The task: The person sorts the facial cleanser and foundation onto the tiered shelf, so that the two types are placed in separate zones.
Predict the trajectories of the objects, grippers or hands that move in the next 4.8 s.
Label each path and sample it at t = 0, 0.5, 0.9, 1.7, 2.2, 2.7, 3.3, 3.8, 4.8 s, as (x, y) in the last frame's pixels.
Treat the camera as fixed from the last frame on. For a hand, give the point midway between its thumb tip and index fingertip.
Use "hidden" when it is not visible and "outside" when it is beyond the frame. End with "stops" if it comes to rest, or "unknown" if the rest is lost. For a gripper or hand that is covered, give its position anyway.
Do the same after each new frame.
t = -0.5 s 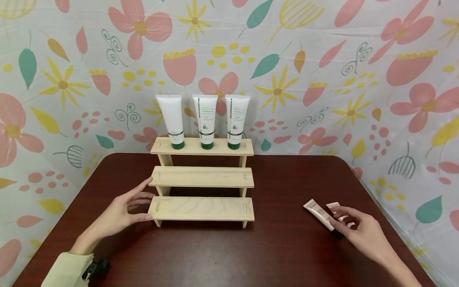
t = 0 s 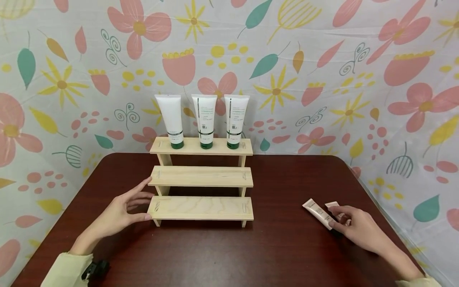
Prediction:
beige BB cream tube: (322, 217) (321, 216) (313, 219) (307, 221) (304, 222) (293, 206) (268, 190) (232, 175) (182, 162)
right hand: (336, 216) (330, 215) (321, 218) (315, 220) (312, 222) (304, 208) (276, 192) (239, 178) (189, 164)

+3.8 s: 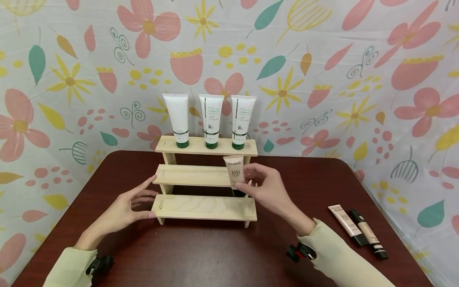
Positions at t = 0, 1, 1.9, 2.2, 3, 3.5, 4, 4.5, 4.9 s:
beige BB cream tube: (237, 175) (187, 161) (174, 161) stops
right hand: (244, 179) (194, 163) (182, 164) (182, 164) (196, 166) (231, 177) (271, 195) (314, 212) (348, 219)

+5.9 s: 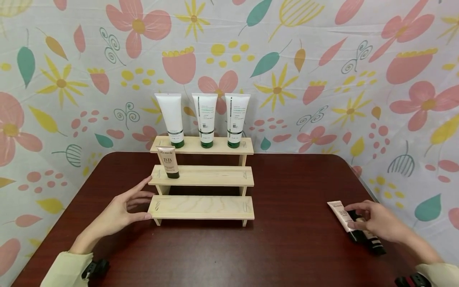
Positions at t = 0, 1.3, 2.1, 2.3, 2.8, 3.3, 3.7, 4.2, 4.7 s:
beige BB cream tube: (345, 220) (332, 223) (317, 226) (315, 227) (315, 228) (313, 231) (309, 228) (294, 216) (275, 201)
right hand: (352, 217) (340, 218) (326, 220) (324, 221) (323, 224) (322, 229) (319, 228) (306, 216) (287, 201)

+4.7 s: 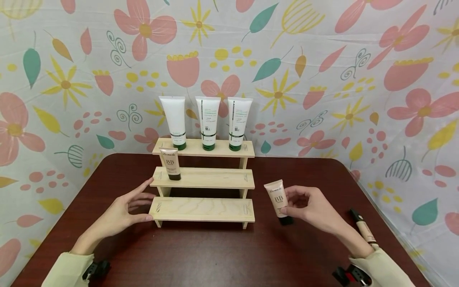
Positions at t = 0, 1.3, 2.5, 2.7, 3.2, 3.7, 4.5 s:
beige BB cream tube: (279, 202) (216, 171) (201, 163) stops
right hand: (288, 204) (222, 172) (207, 165) (208, 164) (207, 165) (207, 166) (236, 175)

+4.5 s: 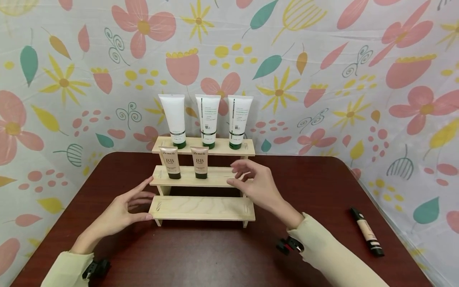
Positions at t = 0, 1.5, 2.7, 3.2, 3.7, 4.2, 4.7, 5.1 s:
slim black and beige foundation tube: (366, 230) (366, 230) (365, 230) (350, 227) (338, 226) (331, 225) (317, 220) (299, 206)
right hand: (236, 174) (346, 212) (374, 229) (361, 229) (348, 228) (340, 229) (326, 224) (309, 211)

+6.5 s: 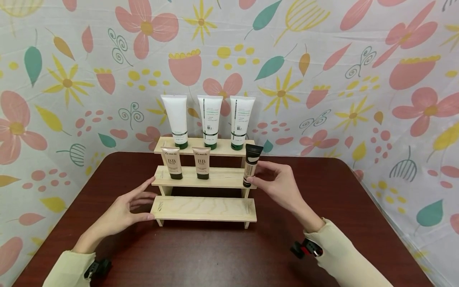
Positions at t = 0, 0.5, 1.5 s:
slim black and beige foundation tube: (250, 165) (237, 160) (232, 160)
right hand: (256, 174) (241, 167) (238, 165)

